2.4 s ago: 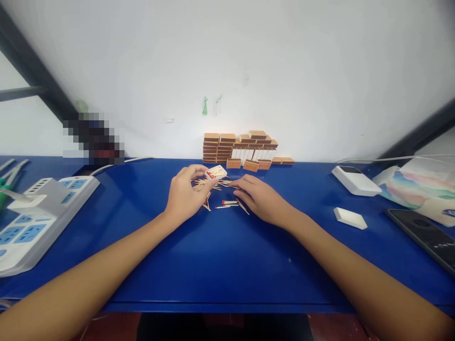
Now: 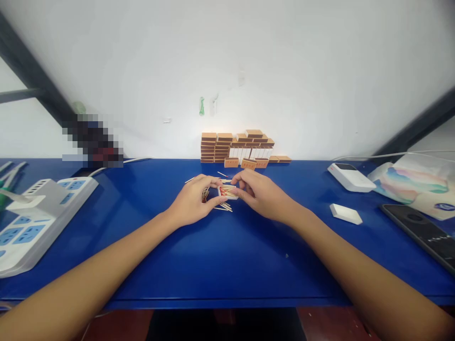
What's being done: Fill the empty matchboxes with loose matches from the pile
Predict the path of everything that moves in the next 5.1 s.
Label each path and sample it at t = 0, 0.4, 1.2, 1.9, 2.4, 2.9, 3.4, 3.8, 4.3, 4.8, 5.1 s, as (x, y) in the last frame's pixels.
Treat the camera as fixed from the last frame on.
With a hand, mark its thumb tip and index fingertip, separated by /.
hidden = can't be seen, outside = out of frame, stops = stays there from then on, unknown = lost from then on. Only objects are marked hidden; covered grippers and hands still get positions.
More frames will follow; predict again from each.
matchbox tray filled with matches: (227, 192) (230, 193) (229, 196) (229, 191) (228, 188) (228, 189) (229, 191) (218, 174) (224, 180) (217, 174) (222, 180)
left hand: (227, 198)/(223, 186) (229, 200)/(226, 187) (227, 201)/(225, 189) (227, 197)/(224, 185) (227, 196)/(222, 183) (226, 197)/(223, 183) (226, 199)/(223, 184) (216, 181)/(210, 173) (222, 188)/(215, 176) (214, 181)/(208, 172) (219, 187)/(214, 177)
right hand: (233, 190)/(235, 188) (233, 189)/(237, 192) (233, 190)/(235, 193) (237, 182)/(237, 183) (240, 190)/(237, 187) (238, 190)/(241, 185) (240, 188)/(241, 190) (244, 180)/(243, 182) (232, 192)/(223, 169) (248, 176)/(245, 177) (253, 171)/(253, 161)

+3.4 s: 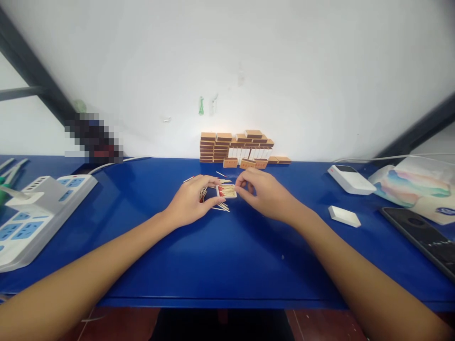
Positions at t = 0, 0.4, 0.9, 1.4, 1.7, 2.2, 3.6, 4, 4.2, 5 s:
matchbox tray filled with matches: (227, 191) (215, 174) (222, 180) (215, 175) (220, 180) (222, 182) (225, 188) (222, 186) (222, 185) (220, 179)
brown matchbox sleeve: (274, 160) (274, 160) (274, 160) (274, 160) (274, 160) (274, 160) (274, 160) (272, 166) (276, 164) (238, 178)
left hand: (223, 199)/(221, 185) (214, 181)/(207, 173) (219, 189)/(213, 177) (212, 182)/(206, 173) (216, 187)/(211, 177) (217, 190)/(213, 180) (221, 195)/(217, 183) (220, 193)/(214, 181) (219, 192)/(216, 182) (215, 186)/(212, 176)
right hand: (238, 189)/(239, 191) (241, 181)/(241, 183) (229, 193)/(221, 169) (246, 177)/(243, 178) (251, 172)/(252, 162) (275, 165)/(279, 155) (269, 168)/(273, 161) (269, 168)/(273, 165) (274, 167)/(277, 161) (235, 182)/(231, 172)

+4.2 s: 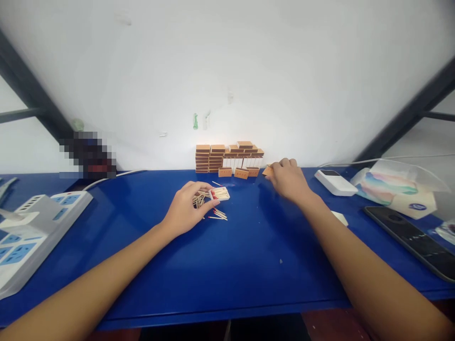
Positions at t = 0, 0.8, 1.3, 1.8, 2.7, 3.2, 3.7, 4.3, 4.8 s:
matchbox tray filled with matches: (220, 194) (217, 189) (219, 191) (219, 209) (217, 195) (219, 189) (228, 201) (225, 196) (228, 199)
brown matchbox sleeve: (269, 172) (235, 187) (236, 186) (225, 201) (227, 195) (240, 188) (242, 192) (245, 198) (245, 198)
left hand: (217, 201)/(213, 191) (213, 195)/(209, 186) (217, 195)/(211, 187) (231, 223)/(221, 185) (223, 204)/(216, 194) (218, 195)/(211, 189) (224, 209)/(223, 194) (224, 204)/(219, 191) (226, 207)/(223, 194)
right hand: (267, 174)/(270, 169) (232, 191)/(227, 182) (232, 187)/(226, 182) (220, 201)/(210, 193) (223, 204)/(220, 194) (238, 194)/(234, 188) (227, 193)/(226, 194) stops

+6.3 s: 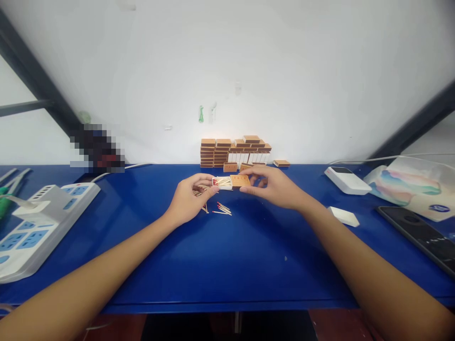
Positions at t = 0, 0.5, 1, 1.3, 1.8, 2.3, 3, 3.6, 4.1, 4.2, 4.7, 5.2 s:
left hand: (220, 188)/(216, 181) (219, 186)/(215, 181) (219, 185)/(214, 179) (220, 186)/(218, 182) (220, 186)/(218, 183) (222, 191)/(219, 177) (221, 192)/(224, 183) (223, 194)/(224, 185) (227, 197)/(224, 185) (226, 195)/(224, 186) (223, 191)/(222, 183) (220, 190)/(222, 190)
right hand: (241, 190)/(237, 178) (242, 185)/(236, 176) (238, 182)/(233, 175) (239, 182)/(233, 177) (234, 184)/(233, 177) (229, 183)/(228, 178) (229, 182)/(228, 180) (233, 180)/(229, 181) (234, 179)/(231, 182) (234, 178)/(230, 181) (231, 181)/(229, 184) (234, 179)/(233, 182)

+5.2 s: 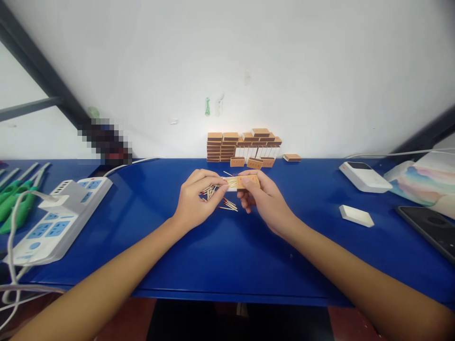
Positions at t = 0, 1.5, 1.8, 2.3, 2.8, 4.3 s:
matchbox tray filled with matches: (232, 184) (228, 191) (227, 196) (230, 207) (230, 206) hidden
brown matchbox sleeve: (247, 183) (245, 186) (242, 189) (242, 198) (242, 196) (239, 187)
left hand: (227, 187)/(229, 186) (235, 194)/(233, 184) (236, 198)/(234, 187) (232, 208)/(238, 195) (236, 206)/(238, 196) (233, 189)/(227, 184)
right hand: (241, 176)/(240, 178) (236, 182)/(234, 180) (234, 185)/(231, 184) (229, 190)/(230, 190) (230, 188)/(230, 190) (234, 182)/(229, 183)

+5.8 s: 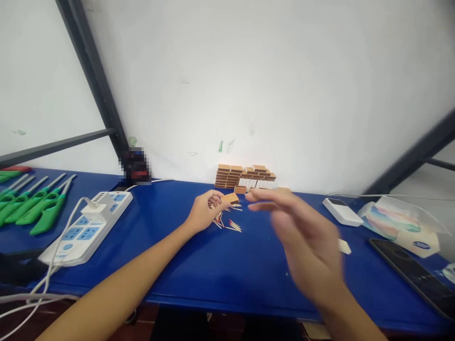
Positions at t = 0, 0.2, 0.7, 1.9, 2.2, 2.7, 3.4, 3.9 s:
brown matchbox sleeve: (230, 200) (228, 192) (240, 162) stops
empty white matchbox tray: (344, 246) (344, 246) (344, 246) (337, 236) (248, 204) (224, 190) (228, 196) (235, 207)
small bunch of matches: (234, 226) (234, 226) (234, 226) (234, 226) (234, 226) (234, 226) (239, 219) (243, 200)
left hand: (232, 203)/(226, 198) (227, 198)/(222, 192) (240, 166)/(237, 161) (233, 205)/(231, 204) (237, 208)/(238, 192) (225, 194)/(222, 182) (229, 199)/(225, 186) (235, 211)/(233, 193)
right hand: (264, 203)/(252, 191) (258, 193)/(252, 193) (247, 207)/(245, 210) (329, 238)/(332, 232) (249, 210)/(248, 198) (235, 222)/(242, 219) (243, 219)/(247, 225) (246, 202)/(248, 205)

